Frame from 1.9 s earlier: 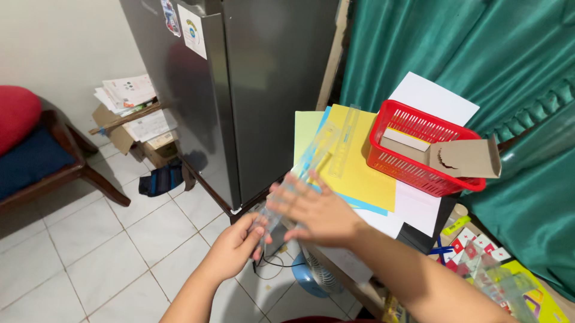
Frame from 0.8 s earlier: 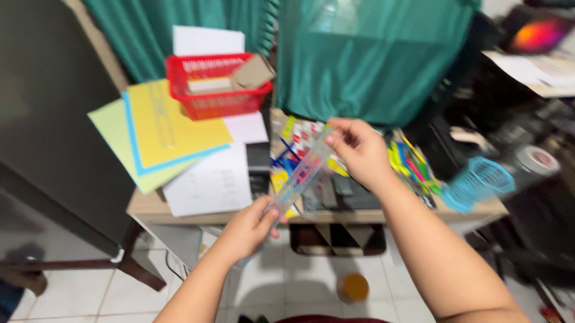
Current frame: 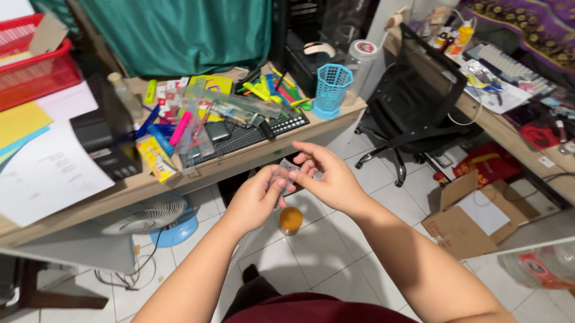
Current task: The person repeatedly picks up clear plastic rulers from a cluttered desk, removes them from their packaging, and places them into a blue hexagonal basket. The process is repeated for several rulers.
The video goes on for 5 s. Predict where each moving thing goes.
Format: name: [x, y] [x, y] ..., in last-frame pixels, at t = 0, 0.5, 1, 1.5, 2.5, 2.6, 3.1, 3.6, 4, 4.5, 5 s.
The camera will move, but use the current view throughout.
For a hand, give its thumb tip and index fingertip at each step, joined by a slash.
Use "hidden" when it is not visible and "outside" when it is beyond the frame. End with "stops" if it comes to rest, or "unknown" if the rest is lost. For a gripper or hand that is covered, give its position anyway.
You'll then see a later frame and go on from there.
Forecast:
clear plastic ruler in sleeve: [274, 184] [307, 121] [302, 91] [338, 61] [347, 42] [342, 45] [339, 39] [335, 44] stops
left hand: [283, 182]/[289, 178] [278, 146]/[281, 146] [273, 105]/[275, 109] [304, 92]/[304, 93] [344, 84]/[323, 75] [343, 85]/[323, 74] [345, 86]/[315, 66] [345, 86]/[315, 65] [345, 85]/[315, 64] [347, 82]/[311, 64] [335, 96]/[306, 80]
right hand: [294, 174]/[293, 146] [335, 85]/[333, 86] [328, 54]/[323, 55] [354, 35]/[349, 40] [361, 27]/[358, 26] [356, 27]/[354, 27] [354, 29]/[353, 26] [347, 39]/[354, 34] [351, 36]/[356, 22] [357, 32]/[363, 18] [340, 80]/[338, 70]

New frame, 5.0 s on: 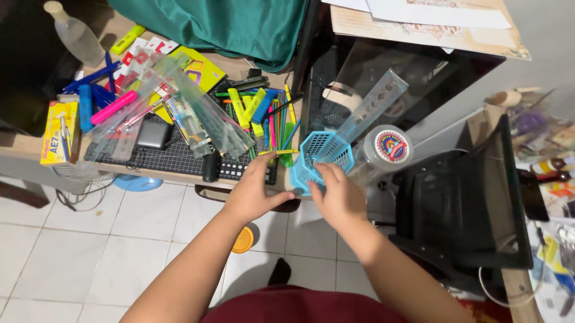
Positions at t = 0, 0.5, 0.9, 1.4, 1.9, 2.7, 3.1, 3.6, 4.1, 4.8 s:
blue hexagonal basket: [322, 160] [272, 176] [76, 194] outside outside outside outside outside outside outside
left hand: [293, 198]/[271, 153] [193, 224]/[180, 182] [61, 253]/[43, 211] outside outside outside outside outside outside outside
right hand: [311, 184]/[318, 167] [272, 200]/[277, 196] [92, 214]/[89, 210] outside outside outside outside outside outside outside/[6, 26]

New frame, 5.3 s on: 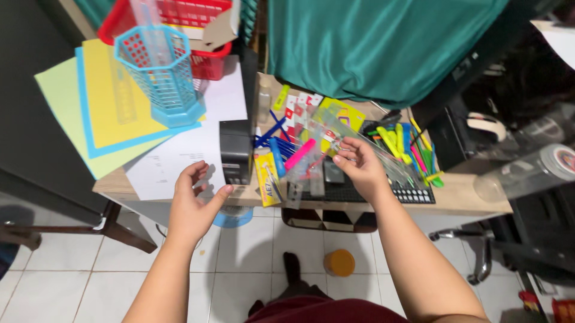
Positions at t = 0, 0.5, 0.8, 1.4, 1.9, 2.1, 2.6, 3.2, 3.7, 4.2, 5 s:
clear plastic ruler in sleeve: [364, 144] [364, 144] [355, 136] [352, 143] [358, 149] [374, 135] [378, 117] [321, 123] [316, 153] [277, 281] outside
left hand: [229, 189]/[202, 164] [299, 171]/[281, 153] [336, 156]/[320, 142] [343, 151]/[328, 143] [354, 146]/[342, 140] [356, 145]/[344, 139] [369, 112]/[357, 108] [299, 115]/[298, 114] [302, 137]/[296, 129] [223, 310]/[233, 284] outside
right hand: [336, 160]/[343, 139] [372, 149]/[378, 131] [370, 154]/[373, 142] [353, 156]/[359, 150] [364, 154]/[362, 154] [385, 146]/[383, 142] [392, 133]/[388, 130] [387, 139]/[380, 139] [371, 167]/[364, 165] [341, 256]/[335, 253] outside

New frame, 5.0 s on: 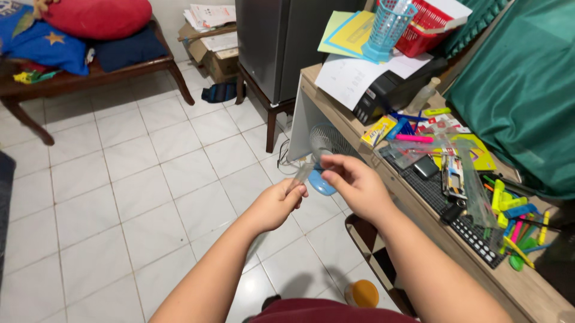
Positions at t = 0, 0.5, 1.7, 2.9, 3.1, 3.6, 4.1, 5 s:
clear plastic ruler in sleeve: [283, 202] [338, 306] outside [182, 281] [206, 214] [247, 159] [254, 118] [307, 109]
left hand: [303, 189]/[305, 198] [365, 303]/[361, 300] outside [166, 307]/[166, 293] [186, 244]/[182, 242] [223, 191]/[222, 185] [222, 142]/[223, 140] [273, 118]/[275, 115]
right hand: [325, 175]/[322, 159] [370, 265]/[368, 261] [220, 315]/[228, 270] [195, 276]/[191, 269] [210, 222]/[191, 217] [222, 203]/[212, 168] [289, 107]/[310, 87] [339, 104]/[355, 94]

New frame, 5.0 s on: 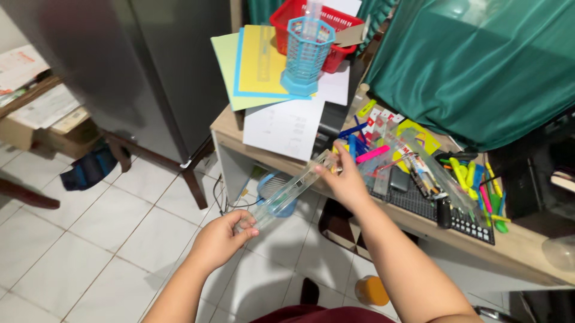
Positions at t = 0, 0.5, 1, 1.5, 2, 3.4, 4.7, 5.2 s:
clear plastic ruler in sleeve: [311, 22] [311, 22] [311, 22] [311, 22] [311, 22] [311, 22] [312, 11] [300, 4]
clear plastic ruler in sleeve: [287, 193] [345, 158] [334, 135] [271, 117] [256, 82] outside outside outside
left hand: [256, 232]/[252, 224] [313, 179]/[312, 163] [325, 151]/[318, 131] [310, 112]/[305, 92] [300, 86]/[303, 59] [304, 61]/[298, 38] [314, 13]/[309, 13] [306, 7]/[304, 6]
right hand: [319, 167]/[328, 145] [397, 132]/[395, 127] [385, 114]/[388, 107] [330, 116]/[327, 99] [311, 79]/[308, 75] outside [332, 19]/[339, 26] [323, 31]/[333, 35]

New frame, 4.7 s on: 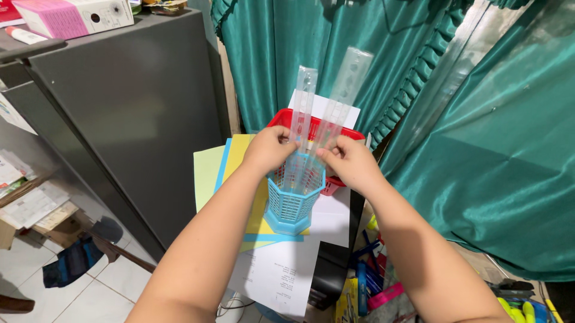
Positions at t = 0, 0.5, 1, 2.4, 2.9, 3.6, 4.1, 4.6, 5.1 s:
clear plastic ruler in sleeve: [300, 127] [285, 126] [284, 121] hidden hidden hidden hidden hidden hidden
clear plastic ruler in sleeve: [334, 117] [320, 126] [330, 121] hidden hidden hidden hidden hidden hidden
clear plastic ruler in sleeve: [476, 318] [476, 318] [476, 318] [476, 318] [459, 309] [474, 305] [477, 311] outside outside
left hand: [297, 144]/[292, 140] [286, 144]/[284, 141] [285, 156]/[280, 150] [434, 315]/[429, 303] outside/[445, 317] outside/[450, 321] outside outside outside
right hand: [319, 153]/[328, 158] [310, 161]/[322, 163] [311, 165]/[322, 161] outside/[515, 321] outside outside outside outside outside

